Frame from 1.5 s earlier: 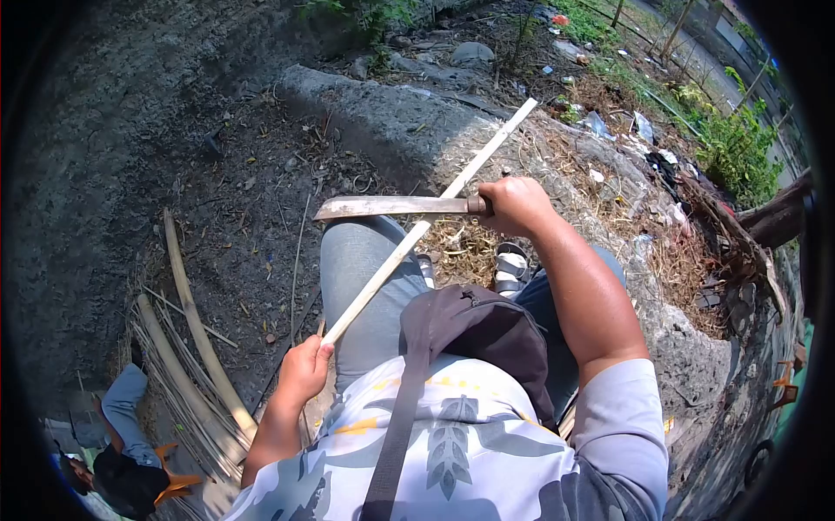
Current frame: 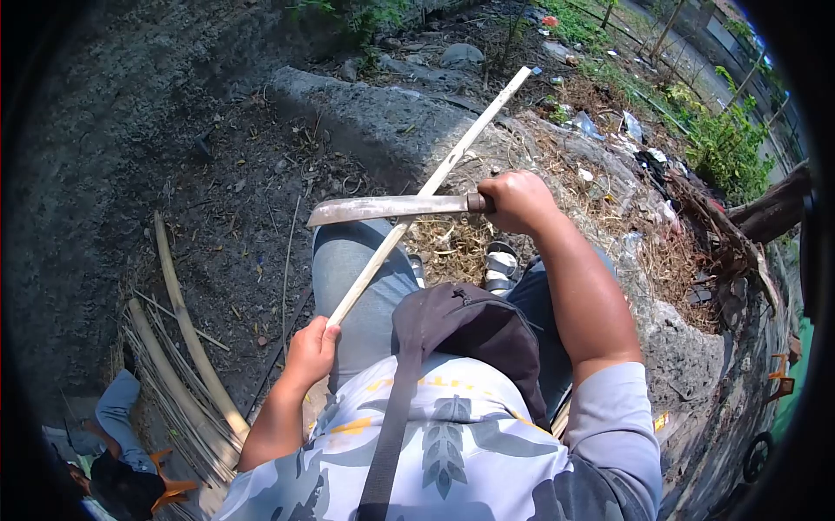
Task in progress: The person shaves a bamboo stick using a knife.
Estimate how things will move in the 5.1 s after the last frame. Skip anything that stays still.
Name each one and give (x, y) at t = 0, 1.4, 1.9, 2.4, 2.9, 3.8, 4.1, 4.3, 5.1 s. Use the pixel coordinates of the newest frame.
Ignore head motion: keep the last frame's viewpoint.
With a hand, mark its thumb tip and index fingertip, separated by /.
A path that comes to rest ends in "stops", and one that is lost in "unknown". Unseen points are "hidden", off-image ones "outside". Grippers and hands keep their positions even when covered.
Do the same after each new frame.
pale bamboo stick: (420, 202) (404, 183) (406, 185) (407, 194) (407, 188) (408, 187) (412, 174) (409, 180) (403, 212)
machete with dark handle: (415, 204) (418, 189) (431, 156) (444, 143) (424, 173) (460, 136) (420, 179) (417, 195) (440, 158)
left hand: (337, 325)/(331, 335) (328, 316)/(320, 324) (328, 316)/(322, 323) (328, 311)/(321, 317) (328, 314)/(323, 320) (330, 311)/(324, 317) (330, 310)/(324, 318) (329, 310)/(323, 318) (313, 338)/(310, 343)
right hand: (494, 208)/(494, 201) (492, 191)/(494, 182) (505, 179)/(506, 173) (505, 180)/(507, 173) (499, 180)/(503, 173) (516, 179)/(519, 171) (497, 193)/(498, 184) (497, 194)/(497, 183) (502, 185)/(513, 175)

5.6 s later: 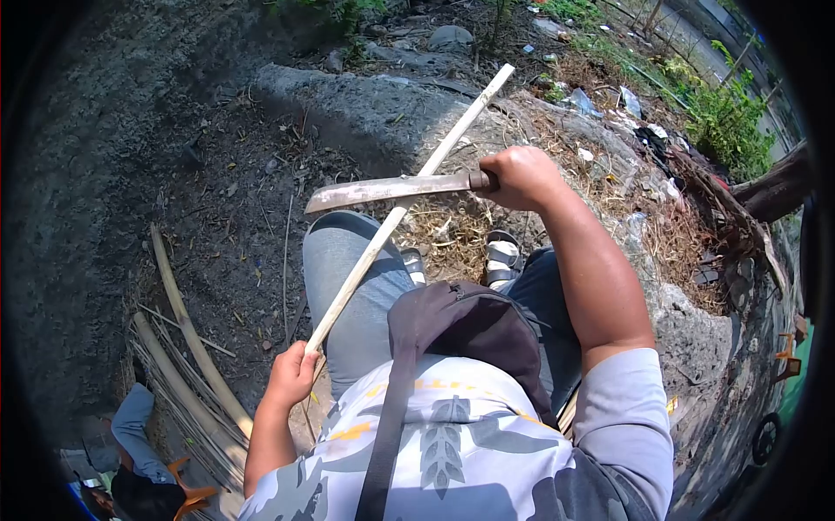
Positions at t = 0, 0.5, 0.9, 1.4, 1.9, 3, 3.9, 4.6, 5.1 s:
pale bamboo stick: (398, 214) (399, 207) (395, 223) (402, 214) (405, 211) (408, 209) (409, 202) (403, 192) (400, 184)
machete with dark handle: (415, 186) (425, 159) (513, 89) (443, 148) (466, 117) (474, 116) (461, 126) (442, 126) (432, 119)
left hand: (315, 352)/(311, 359) (319, 350)/(314, 358) (314, 349)/(310, 355) (314, 348)/(311, 351) (316, 345)/(312, 351) (318, 339)/(315, 345) (324, 334)/(320, 340) stops
right hand: (484, 193)/(496, 180) (498, 184)/(507, 171) (543, 145)/(553, 140) (514, 177)/(520, 162) (521, 165)/(528, 154) (525, 167)/(533, 157) (525, 169)/(530, 158) (510, 165)/(517, 155) (498, 159)/(506, 152)

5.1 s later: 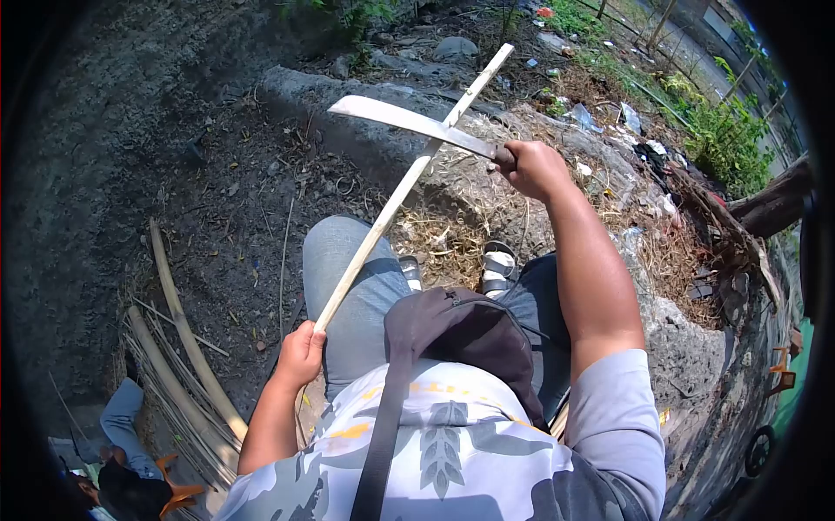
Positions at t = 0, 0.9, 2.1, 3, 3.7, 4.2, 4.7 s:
machete with dark handle: (436, 129) (459, 129) (412, 197) (394, 216) (391, 212) (413, 160) (468, 124)
left hand: (323, 330)/(315, 342) (326, 319)/(316, 334) stops
right hand: (499, 171)/(506, 164) (521, 173)/(522, 163) (483, 197)/(489, 187) (474, 206)/(479, 196) (471, 203)/(470, 193) (490, 190)/(492, 181) (505, 180)/(517, 174)

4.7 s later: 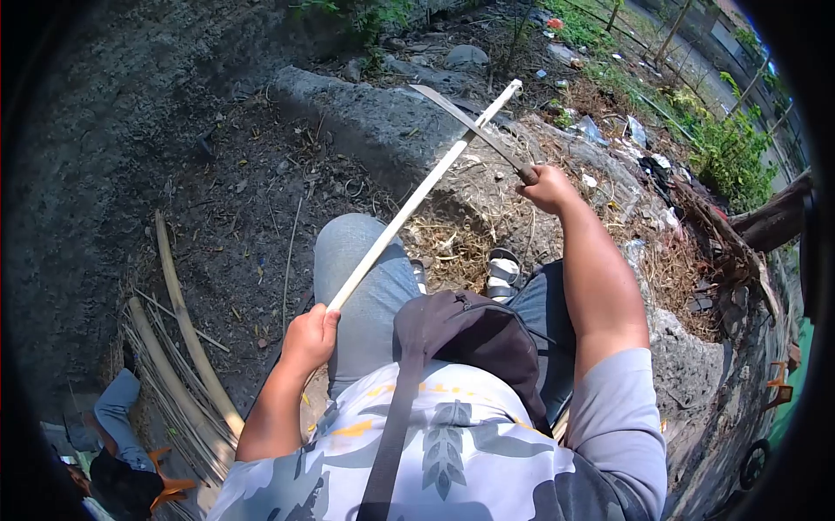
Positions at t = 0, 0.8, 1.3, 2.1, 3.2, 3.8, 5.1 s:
machete with dark handle: (480, 132) (472, 135) (407, 210) (414, 206) (509, 121) (440, 183) (519, 136)
right hand: (514, 188)/(526, 183) (526, 191)/(527, 179) (486, 210)/(486, 202) (493, 205)/(495, 198) (556, 176)/(554, 165) (512, 205)/(513, 193) (554, 189)/(563, 185)

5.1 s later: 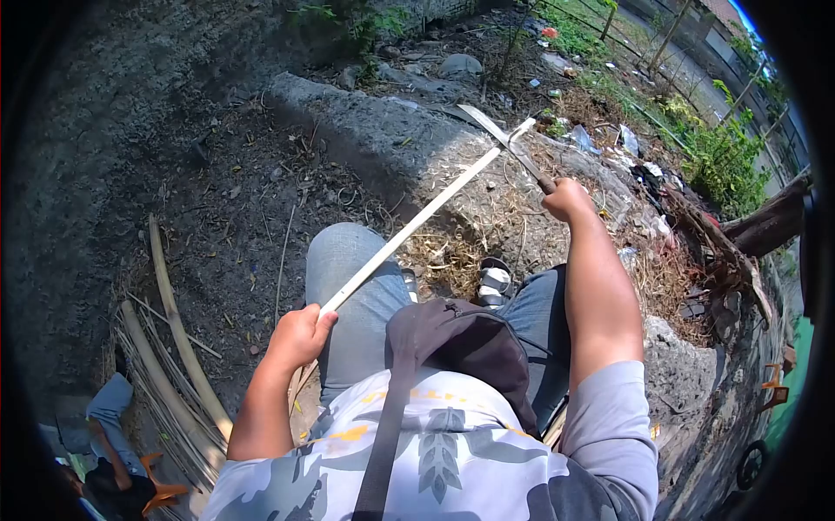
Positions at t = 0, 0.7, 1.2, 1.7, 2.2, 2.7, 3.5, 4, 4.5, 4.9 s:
pale bamboo stick: (419, 220) (425, 196) (416, 203) (417, 200) (420, 195) (376, 223) (397, 224) (396, 221) (393, 218) (409, 220)
machete with dark handle: (511, 146) (426, 204) (523, 134) (432, 181) (512, 118) (479, 146) (484, 145) (501, 150) (409, 203) (500, 131)
left hand: (335, 315)/(316, 328) (334, 316)/(315, 327) (333, 316)/(317, 327) (332, 317)/(315, 328) (333, 311)/(318, 325) (290, 346)/(287, 361) (300, 327)/(286, 340) (300, 327)/(288, 342) (299, 327)/(288, 341) (309, 325)/(294, 336)
right hand: (545, 199)/(554, 194) (503, 216)/(501, 204) (530, 195)/(534, 190) (511, 189)/(509, 184) (539, 187)/(540, 173) (536, 190)/(531, 182) (532, 189)/(529, 181) (515, 203)/(520, 201) (484, 208)/(482, 203) (527, 193)/(530, 188)

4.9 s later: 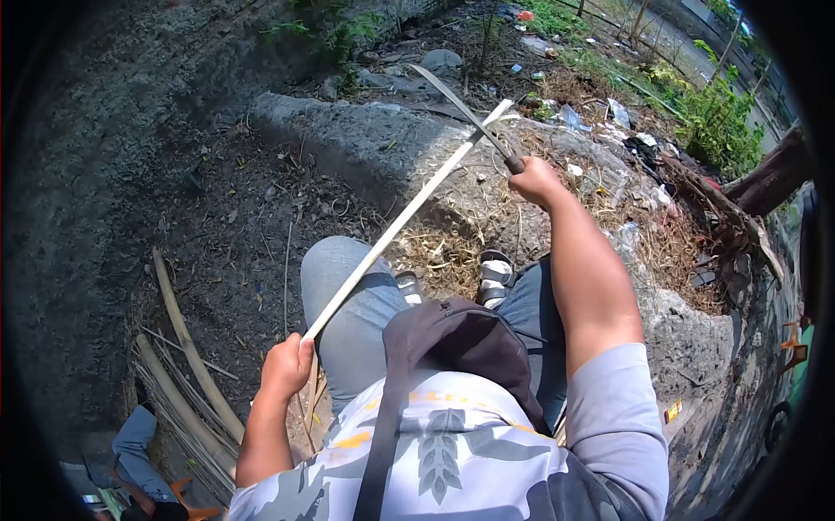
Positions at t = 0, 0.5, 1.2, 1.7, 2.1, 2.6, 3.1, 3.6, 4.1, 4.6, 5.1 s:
pale bamboo stick: (397, 225) (397, 220) (407, 221) (411, 222) (410, 221) (412, 206) (414, 219) (401, 225) (359, 227) (365, 220) (368, 231)
machete with dark handle: (478, 122) (405, 205) (464, 132) (500, 124) (509, 135) (406, 218) (497, 113) (461, 167) (440, 129) (389, 205) (464, 130)
left hand: (310, 339)/(299, 351) (311, 339)/(300, 352) (323, 331)/(310, 342) (324, 328)/(312, 339) (325, 329)/(313, 340) (326, 329)/(314, 341) (327, 329)/(314, 339) (313, 339)/(299, 353) (295, 359)/(285, 371) (298, 351)/(288, 363) (295, 348)/(283, 360)
right hand: (513, 182)/(516, 176) (486, 197)/(478, 193) (508, 184)/(510, 180) (543, 174)/(542, 166) (512, 179)/(520, 180) (483, 210)/(481, 202) (534, 174)/(537, 165) (530, 194)/(543, 189) (503, 173)/(504, 164) (472, 198)/(470, 190) (509, 186)/(514, 178)

